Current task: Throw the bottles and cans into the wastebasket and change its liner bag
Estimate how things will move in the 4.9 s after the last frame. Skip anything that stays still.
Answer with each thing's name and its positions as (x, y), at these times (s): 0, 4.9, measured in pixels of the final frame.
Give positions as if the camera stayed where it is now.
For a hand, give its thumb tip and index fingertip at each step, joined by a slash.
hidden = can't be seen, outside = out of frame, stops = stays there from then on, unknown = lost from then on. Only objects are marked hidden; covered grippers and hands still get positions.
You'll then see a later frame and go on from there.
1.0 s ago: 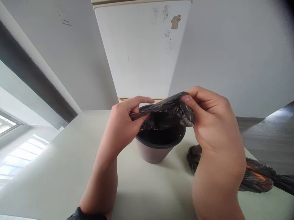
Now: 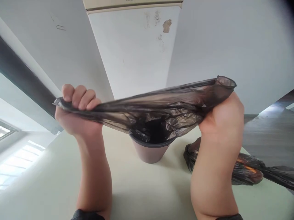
empty black liner bag: (154, 113) (154, 127)
left hand: (76, 95)/(69, 105) (137, 140)/(138, 133)
right hand: (213, 81)/(212, 88) (180, 132)/(175, 128)

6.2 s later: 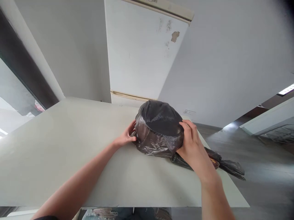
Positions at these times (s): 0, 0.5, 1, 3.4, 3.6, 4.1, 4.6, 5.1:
mauve plastic wastebasket: (155, 134) (155, 134) (155, 134) (155, 134) (155, 134) (151, 130) (172, 120) (183, 122)
empty black liner bag: (158, 128) (155, 126) (153, 129) (155, 129) (154, 127) (155, 121) (178, 110) (192, 112)
left hand: (136, 138)/(139, 119) (132, 128)/(136, 120) (140, 145)/(140, 123) (132, 127)/(135, 120) (129, 125)/(133, 118) (131, 125)/(134, 119) (132, 126)/(135, 123) (132, 126)/(134, 125)
right hand: (176, 140)/(179, 121) (166, 147)/(161, 147) (165, 155)/(158, 151) (150, 123)/(149, 123) (156, 108)/(160, 115) (171, 128)/(168, 128) (192, 116)/(189, 114) (201, 117)/(199, 116)

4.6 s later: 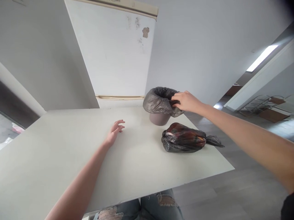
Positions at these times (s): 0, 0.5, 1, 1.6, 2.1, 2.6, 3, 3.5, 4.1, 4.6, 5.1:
mauve plastic wastebasket: (160, 112) (170, 112) stops
empty black liner bag: (162, 101) (175, 101) (178, 101) stops
black bag filled with bottles and cans: (184, 139) (184, 139) (184, 139) (183, 139) (152, 130) (129, 120) (130, 120) (130, 120) (131, 123) (133, 120) (133, 121)
left hand: (122, 126)/(125, 123) (122, 127)/(124, 124) (122, 126)/(124, 125) (123, 127)/(125, 125) (122, 126)/(123, 125) (131, 133)/(134, 129) (127, 130)/(129, 126) (132, 132)/(134, 128) (136, 133)/(135, 133) (124, 128)/(125, 129) (133, 132)/(133, 131)
right hand: (174, 104)/(172, 103) (183, 103)/(181, 103) (189, 117)/(180, 108) (200, 143)/(200, 128) (163, 136)/(166, 126) (141, 129)/(139, 127) (142, 131)/(140, 130) (142, 131)/(140, 128) (143, 130)/(142, 134) (152, 125)/(152, 127) (148, 129)/(145, 124)

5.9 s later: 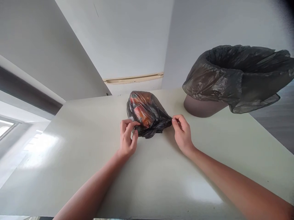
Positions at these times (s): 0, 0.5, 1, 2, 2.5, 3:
left hand: (136, 131)/(140, 127) (144, 130)/(141, 127) (144, 129)/(141, 124) (141, 127)/(138, 125) (132, 131)/(142, 129) (130, 131)/(127, 113)
right hand: (174, 119)/(172, 123) (175, 119)/(173, 122) (176, 118)/(175, 122) (175, 123)/(178, 118) (158, 141)/(149, 141) (162, 133)/(155, 123)

